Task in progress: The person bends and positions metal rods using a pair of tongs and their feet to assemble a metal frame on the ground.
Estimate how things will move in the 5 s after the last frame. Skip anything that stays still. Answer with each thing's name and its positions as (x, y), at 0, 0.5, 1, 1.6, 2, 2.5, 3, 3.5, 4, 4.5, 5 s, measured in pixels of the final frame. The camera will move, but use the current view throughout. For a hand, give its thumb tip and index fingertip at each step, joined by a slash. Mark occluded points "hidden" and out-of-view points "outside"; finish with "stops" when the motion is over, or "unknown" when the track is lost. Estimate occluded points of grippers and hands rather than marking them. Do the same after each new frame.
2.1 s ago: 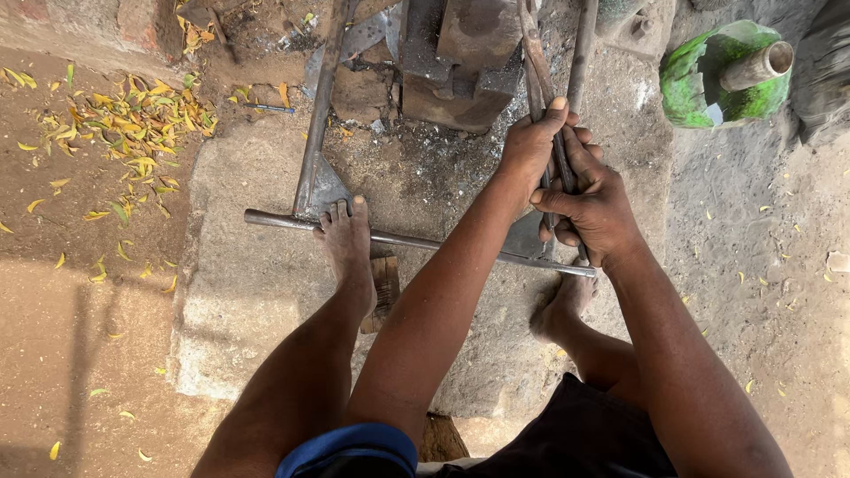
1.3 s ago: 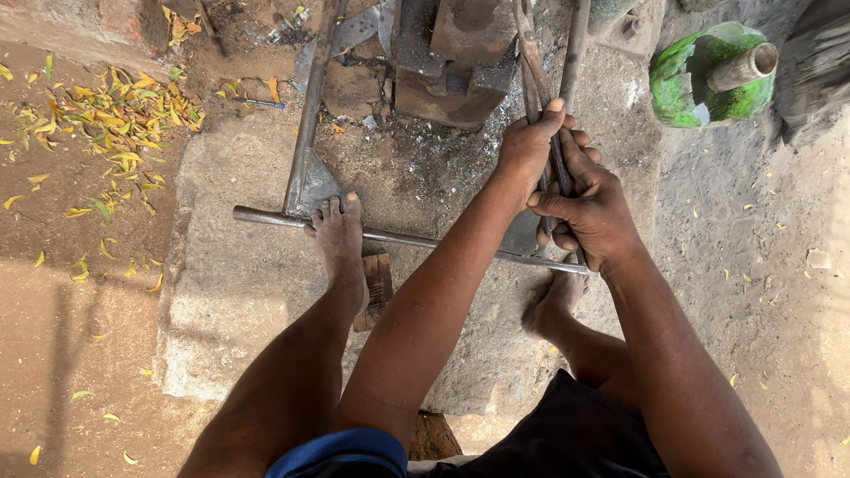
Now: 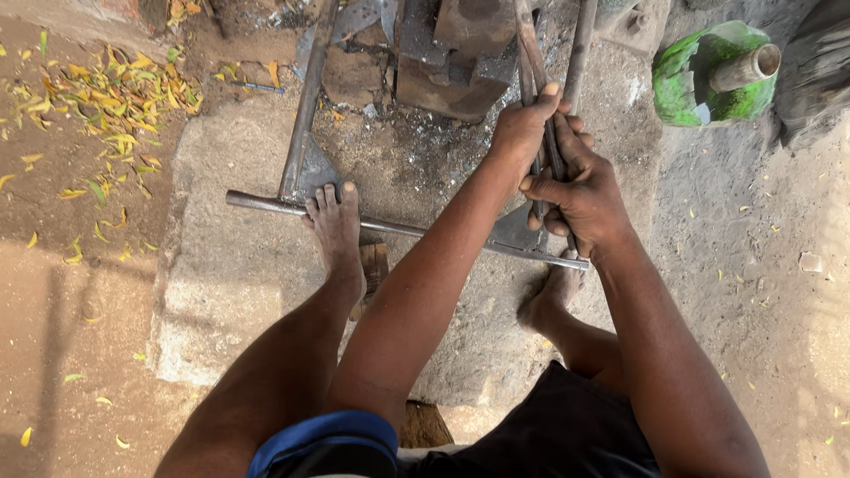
long iron tongs: (542, 96) (536, 114) (530, 120) (525, 117) (525, 113) (526, 115) (528, 116) (545, 117) stops
left hand: (551, 90)/(567, 112) (548, 137)/(523, 142) (551, 140)/(528, 152) (545, 133)/(525, 149) (539, 130)/(526, 145) (540, 132)/(523, 147) (541, 131)/(530, 154) (564, 117)/(567, 138) (569, 106)/(563, 128) (572, 108)/(570, 121) (568, 119)/(567, 132)
right hand: (527, 191)/(549, 122) (517, 202)/(509, 191) (522, 196)/(518, 191) (529, 200)/(523, 191) (519, 193)/(517, 183) (530, 190)/(526, 181) (525, 189)/(528, 197) (549, 173)/(540, 191) (547, 166)/(533, 187) (549, 174)/(535, 195) (548, 182)/(535, 201)

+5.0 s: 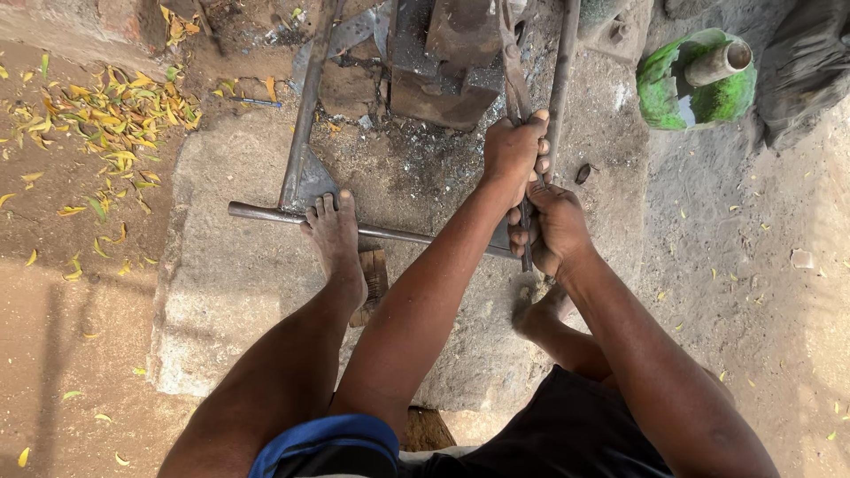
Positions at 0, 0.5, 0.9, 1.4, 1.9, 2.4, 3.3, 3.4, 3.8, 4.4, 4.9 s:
left hand: (548, 117)/(547, 129) (533, 126)/(519, 138) (521, 129)/(512, 137) (529, 132)/(517, 141) (528, 124)/(527, 143) (531, 111)/(560, 116) (526, 119)/(558, 123) (526, 119)/(554, 123) (529, 132)/(525, 153) (527, 137)/(521, 152) (523, 136)/(516, 154)
right hand: (532, 176)/(520, 196) (523, 188)/(501, 201) (504, 194)/(505, 205) (501, 198)/(502, 203) (507, 187)/(512, 172) (540, 193)/(568, 135) (542, 198)/(566, 136) (540, 202)/(562, 141) (519, 188)/(514, 178) (505, 197)/(502, 183) (501, 196)/(499, 177)

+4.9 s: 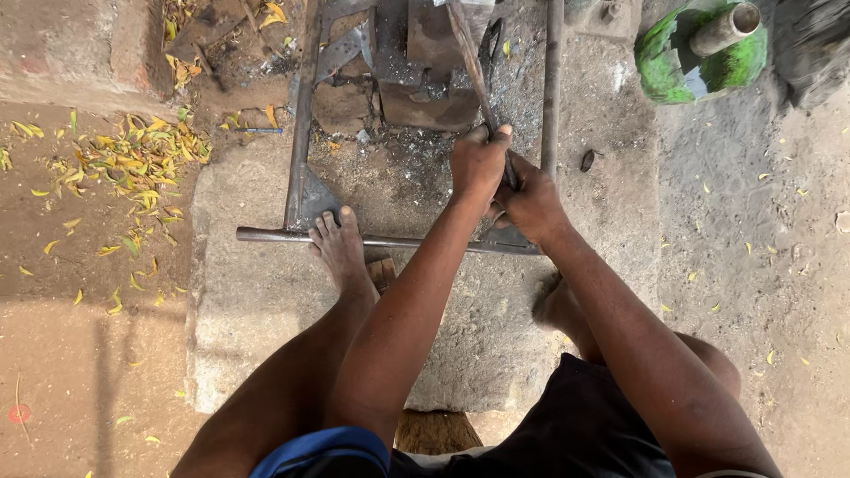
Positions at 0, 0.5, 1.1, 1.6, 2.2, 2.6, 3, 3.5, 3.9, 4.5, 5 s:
long iron tongs: (487, 112) (495, 108) (494, 104) (496, 106) (492, 115) (495, 115) (492, 113) (480, 110) (491, 109) (502, 125) (626, 238)
small flat metal plate: hidden hidden hidden hidden hidden outside outside outside outside outside (645, 175)
left hand: (508, 130)/(504, 149) (517, 94)/(530, 108) (523, 85)/(532, 108) (527, 91)/(529, 116) (520, 102)/(525, 127) (517, 119)/(493, 135) (507, 123)/(501, 134) (499, 129)/(496, 137) (507, 122)/(495, 140) (474, 422)/(483, 368) (417, 382)/(415, 326)
right hand: (491, 192)/(489, 173) (506, 168)/(496, 180) (510, 163)/(506, 157) (510, 166)/(508, 165) (514, 179)/(508, 187) (487, 199)/(488, 190) (496, 178)/(500, 160) (491, 184)/(493, 162) (491, 166)/(492, 160) (500, 193)/(503, 162) (614, 269)/(608, 264)

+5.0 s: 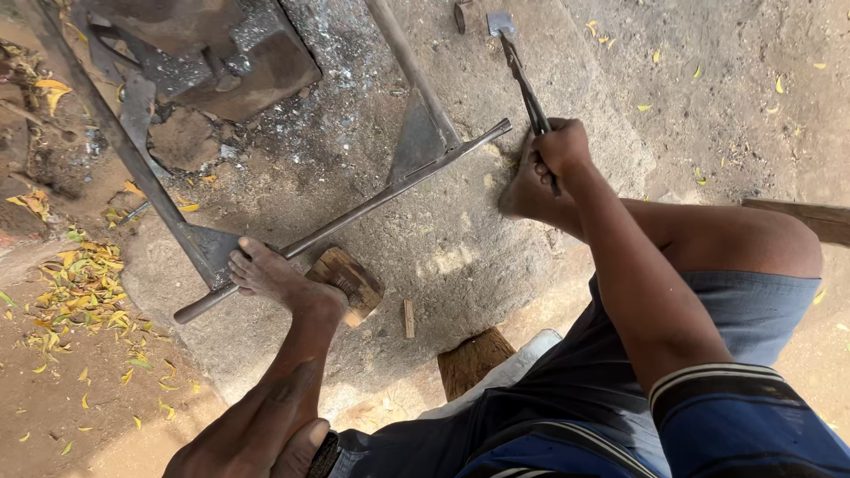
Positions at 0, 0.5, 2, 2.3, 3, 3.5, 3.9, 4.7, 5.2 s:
long iron tongs: (530, 101) (517, 97) (519, 91) (505, 86) (288, 107) (335, 72) (315, 80) (298, 87) (282, 37)
small flat metal plate: (501, 23) (470, 29) (461, 29) (453, 16) outside outside outside outside hidden
left hand: (314, 425)/(300, 363) (287, 423)/(278, 365) (270, 426)/(268, 372) (282, 414)/(273, 359) (326, 475)/(343, 391) outside/(328, 396) outside/(324, 399) outside/(314, 419) outside/(333, 398)
right hand: (535, 141)/(529, 138) (526, 130)/(519, 128) (530, 120)/(527, 109) (519, 121)/(516, 121) (328, 159)/(316, 140) (382, 133)/(364, 105) (366, 130)/(348, 108) (343, 142)/(329, 117) (350, 101)/(308, 30)

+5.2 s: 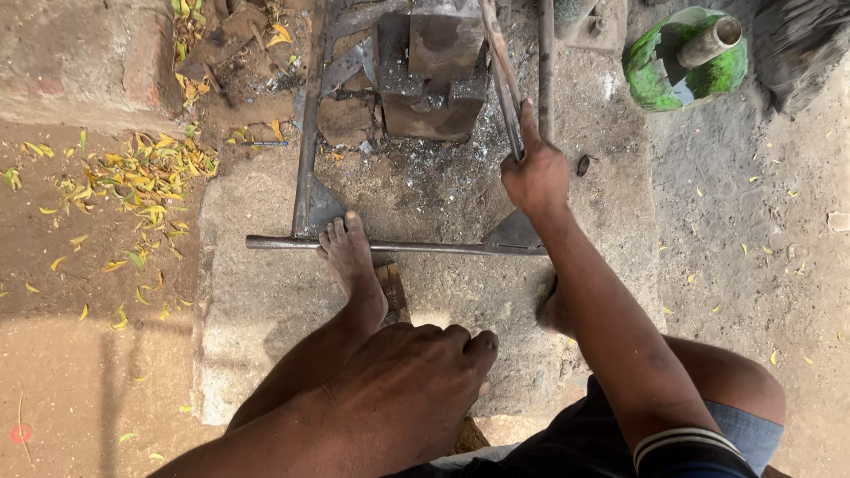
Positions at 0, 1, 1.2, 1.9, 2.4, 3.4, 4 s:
long iron tongs: (510, 101) (511, 93) (509, 87) (512, 81) (514, 80) (519, 90) (604, 171)
left hand: (447, 404)/(473, 346) (460, 427)/(449, 366) (444, 392)/(454, 365) (450, 406)/(457, 366) (455, 421)/(456, 359) (429, 377)/(444, 348) (423, 380)/(431, 349)
right hand: (523, 163)/(530, 107) (536, 155)/(536, 90) (538, 147)/(534, 83) (542, 139)/(537, 77) (540, 136)/(537, 75) (558, 151)/(547, 91) (590, 216)/(603, 184)

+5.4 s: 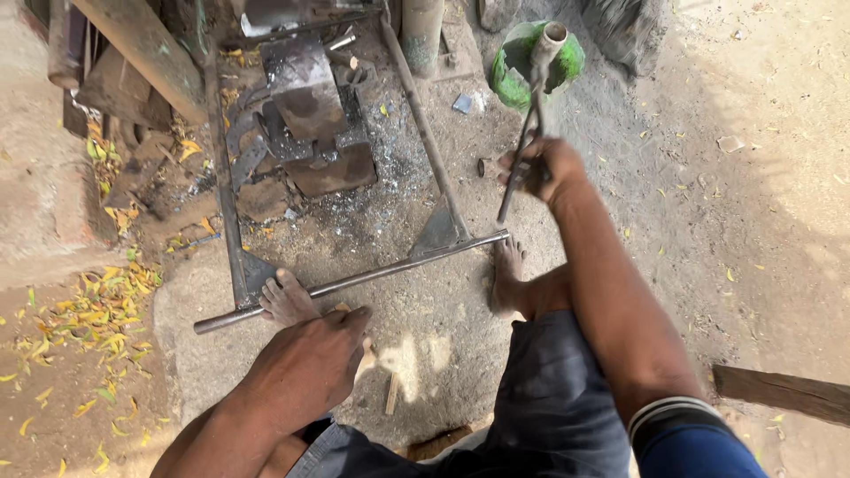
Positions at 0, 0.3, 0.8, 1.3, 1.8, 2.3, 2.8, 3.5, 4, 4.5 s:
long iron tongs: (527, 133) (511, 151) (506, 148) (503, 144) (499, 143) (500, 144) (504, 146) (499, 145) (496, 141) (490, 143)
left hand: (353, 356)/(360, 315) (356, 350)/(367, 308) (364, 350)/(369, 299) (359, 356)/(366, 308) (358, 357)/(365, 308) (343, 348)/(353, 297) (343, 347)/(349, 300) (359, 351)/(371, 299) (368, 335)/(377, 289) (362, 326)/(369, 283)
right hand: (526, 151)/(527, 139) (509, 155)/(507, 153) (503, 154)/(504, 148) (499, 153)/(500, 145) (496, 153)/(496, 145) (498, 155)/(498, 146) (501, 157)/(502, 148) (496, 157)/(496, 148) (495, 154)/(493, 138) (489, 159)/(488, 144)

